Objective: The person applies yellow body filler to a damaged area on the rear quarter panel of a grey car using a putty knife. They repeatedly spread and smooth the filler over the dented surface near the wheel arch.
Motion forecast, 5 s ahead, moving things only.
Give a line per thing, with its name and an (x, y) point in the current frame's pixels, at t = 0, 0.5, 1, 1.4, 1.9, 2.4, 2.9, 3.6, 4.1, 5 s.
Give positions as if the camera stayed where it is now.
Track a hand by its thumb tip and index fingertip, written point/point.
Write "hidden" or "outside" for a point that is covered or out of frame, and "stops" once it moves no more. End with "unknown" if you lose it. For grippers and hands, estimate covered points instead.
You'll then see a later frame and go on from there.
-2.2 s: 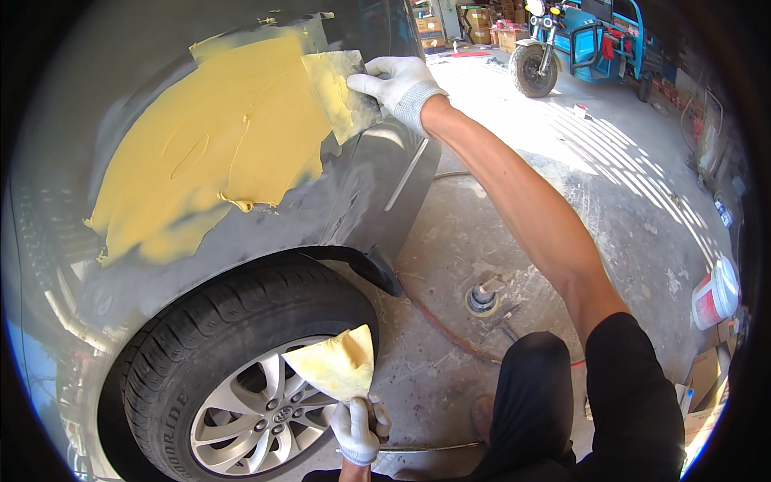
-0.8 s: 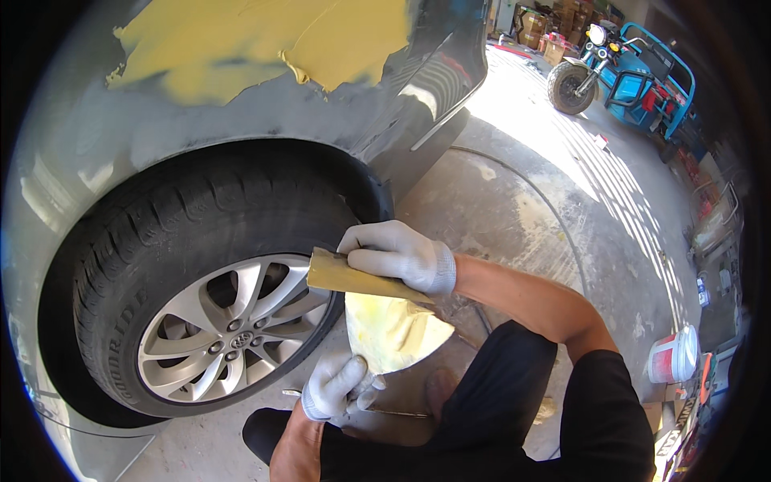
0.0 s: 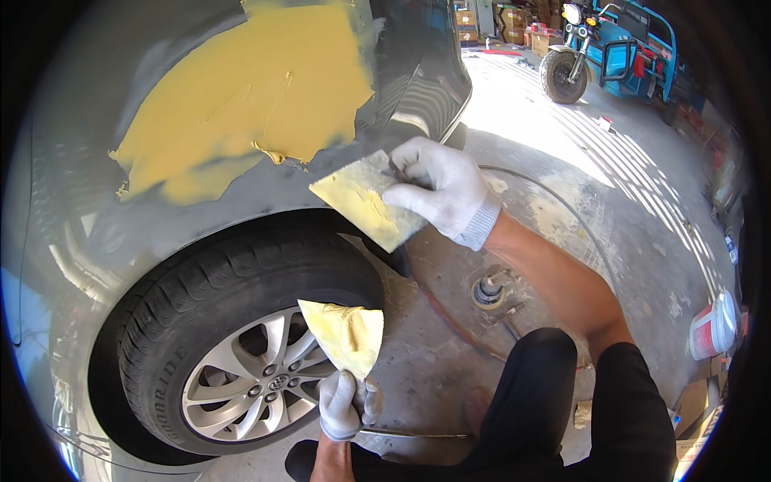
rectangular filler spreader: (371, 200) (304, 136) (325, 105) (353, 76) (429, 59) (376, 273) (386, 309) (374, 328) (398, 319) (401, 293)
triangular putty knife: (348, 339) (358, 341) (361, 341) (360, 340) (358, 338) (394, 351) (403, 357) (332, 340) (357, 328) (336, 336)
left hand: (338, 370)/(370, 396) (347, 371)/(378, 394) (349, 373)/(380, 390) (350, 370)/(378, 398) (349, 371)/(377, 394) (372, 380)/(400, 400) (371, 386)/(402, 406) (349, 369)/(339, 346) (355, 371)/(335, 336) (328, 377)/(364, 385)
right hand: (385, 194)/(391, 174) (313, 132)/(325, 108) (335, 94)/(348, 79) (361, 64)/(373, 55) (433, 49)/(446, 49) (356, 257)/(342, 273) (368, 296)/(362, 299) (386, 311)/(376, 307) (410, 305)/(391, 296) (431, 293)/(419, 285)

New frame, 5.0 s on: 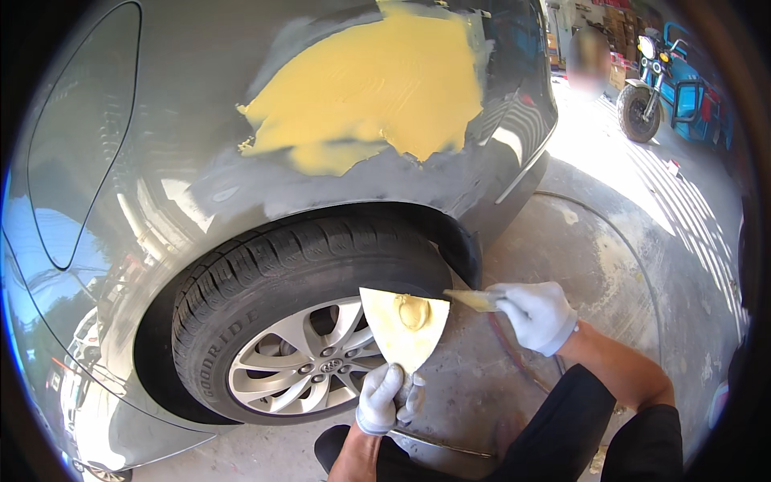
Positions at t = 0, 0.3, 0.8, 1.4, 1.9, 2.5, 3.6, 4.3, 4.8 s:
rectangular filler spreader: (476, 300) (489, 286) (485, 280) (442, 300) (462, 218) (303, 25) (325, 143) (362, 248) (439, 299)
left hand: (390, 367)/(420, 381) (403, 358)/(427, 366) (404, 359)/(421, 363) (400, 364)/(422, 371) (402, 365)/(423, 370) (418, 368)/(434, 372) (408, 377)/(424, 383) (399, 370)/(416, 376) (399, 379)/(422, 388)
right hand: (502, 305)/(493, 295) (507, 282)/(493, 270) (506, 285)/(498, 269) (448, 338)/(430, 332) (504, 237)/(464, 233) (363, 24)/(321, 15) (351, 180)/(309, 151) (383, 279)/(352, 258) (456, 306)/(437, 290)

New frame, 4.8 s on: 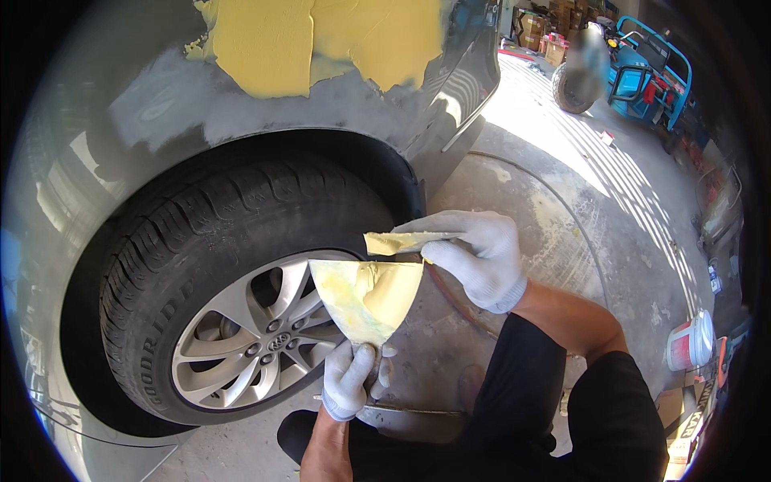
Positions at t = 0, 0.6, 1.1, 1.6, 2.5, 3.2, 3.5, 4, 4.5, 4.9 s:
rectangular filler spreader: (407, 242) (389, 207) outside (267, 68) (307, 215) (386, 268) (386, 268) (392, 297) outside outside
triangular putty knife: (366, 302) (340, 302) (343, 301) (324, 315) (308, 324) (316, 313) (313, 307) (296, 310) (330, 304) (324, 305)
left hand: (364, 344)/(389, 350) (349, 348)/(376, 353) (350, 342)/(375, 349) (334, 357)/(360, 369) (323, 366)/(351, 370) (331, 357)/(354, 363) (344, 352)/(357, 359) (333, 357)/(345, 363) (356, 351)/(366, 351) (350, 352)/(362, 367)
right hand: (428, 247)/(404, 232) (436, 212)/(409, 199) outside (301, 109)/(258, 74) (349, 239)/(318, 219) (427, 266)/(407, 262) (406, 303)/(380, 293) (401, 325)/(382, 321) outside outside

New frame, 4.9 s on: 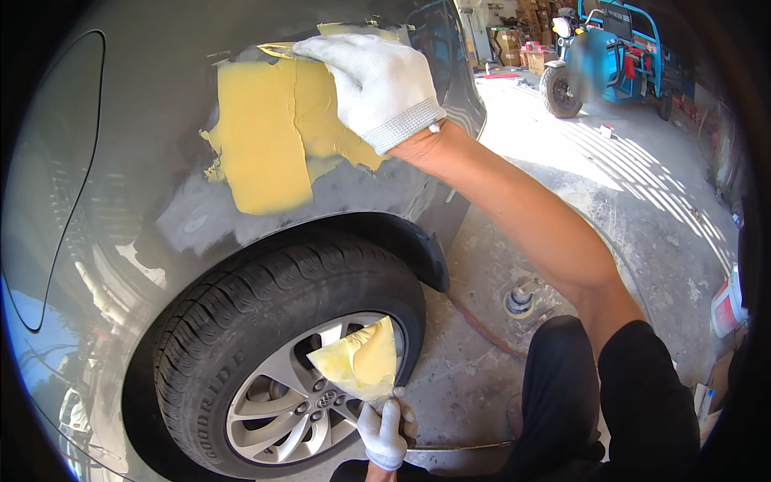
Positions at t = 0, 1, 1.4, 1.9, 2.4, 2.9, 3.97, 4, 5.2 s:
rectangular filler spreader: (292, 51) (328, 173) (331, 215) (367, 285) (410, 327) (420, 366) (365, 62) (364, 57) (353, 126)
triangular putty knife: (361, 360) (358, 365) (356, 366) (361, 364) (386, 365) (369, 369) (382, 365) stops
left hand: (389, 398)/(402, 410) (388, 401)/(399, 406) (387, 404)/(395, 397) (386, 400)/(402, 398) (392, 404)/(413, 405) (395, 394)/(388, 378) (397, 392)/(400, 384) (398, 391)/(401, 384) (401, 392)/(412, 397)
right hand: (330, 60)/(304, 49) (342, 212)/(318, 181) (346, 254)/(322, 225) (412, 286)/(391, 276) (442, 320)/(421, 318) (421, 344)/(413, 347) (401, 74)/(389, 57) (395, 65)/(382, 49) (367, 158)/(347, 129)

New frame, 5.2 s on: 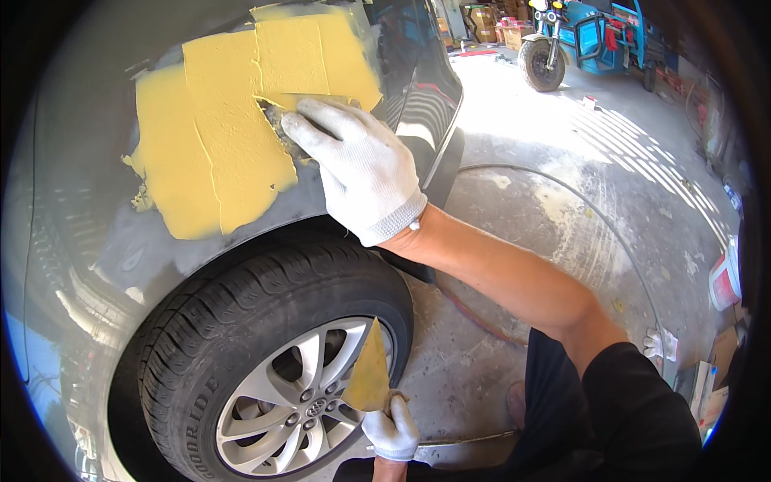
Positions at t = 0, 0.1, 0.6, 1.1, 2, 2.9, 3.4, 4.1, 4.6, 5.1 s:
rectangular filler spreader: (301, 116) (302, 133) (315, 192) (341, 258) (401, 334) (403, 348) (410, 285) (424, 187) (407, 173) (397, 201)
triangular putty knife: (369, 374) (367, 375) (360, 378) (337, 373) (372, 374) (365, 371) (376, 366) (381, 356) (375, 361) (370, 371)
left hand: (392, 397)/(404, 401) (390, 398)/(403, 401) (387, 400)/(398, 401) (369, 396)/(384, 400) (378, 407)/(406, 405) (386, 395)/(376, 372) (391, 386)/(391, 378) (405, 383)/(406, 370) (402, 388)/(410, 386) (397, 399)/(410, 400)
right hand: (322, 151)/(294, 120) (323, 167)/(293, 134) (337, 224)/(296, 195) (365, 290)/(335, 263) (442, 323)/(416, 328) (409, 329)/(395, 330) (427, 269)/(408, 258) (434, 181)/(429, 175) (411, 187)/(409, 172) (396, 216)/(394, 196)

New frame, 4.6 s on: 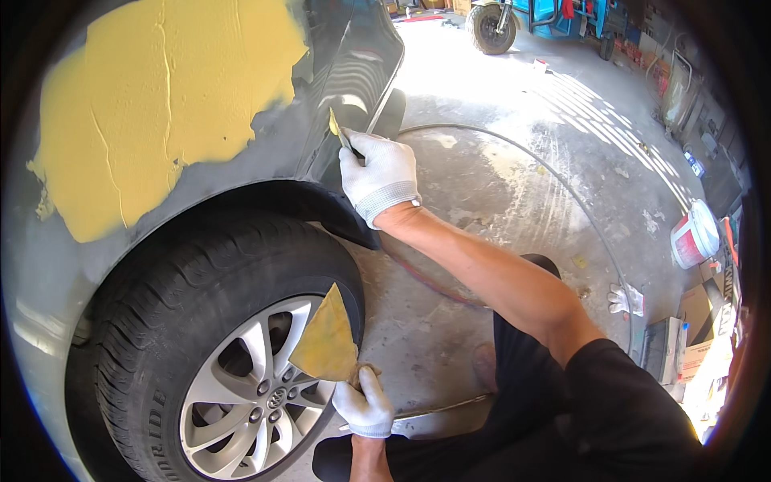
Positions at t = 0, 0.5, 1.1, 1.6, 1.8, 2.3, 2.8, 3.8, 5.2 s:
rectangular filler spreader: (341, 133) (330, 164) (314, 197) (353, 250) (367, 270) (372, 248) (358, 127) (331, 177) (386, 282)
triangular putty knife: (328, 342) (324, 353) (314, 360) (308, 351) (338, 345) (331, 344) (338, 340) (335, 347) (319, 342)
left hand: (361, 367)/(369, 364) (358, 380)/(372, 380) (349, 386)/(361, 389) (338, 383)/(362, 388) (348, 385)/(381, 382) (341, 382)/(371, 383) (346, 379)/(376, 374) (345, 385)/(375, 389) (335, 379)/(364, 373)
right hand: (345, 147)/(343, 132) (330, 180)/(327, 159) (315, 212)/(312, 188) (360, 254)/(358, 234) (388, 277)/(378, 259) (394, 247)/(381, 239) (364, 132)/(361, 111) (338, 191)/(325, 162) (409, 284)/(394, 270)

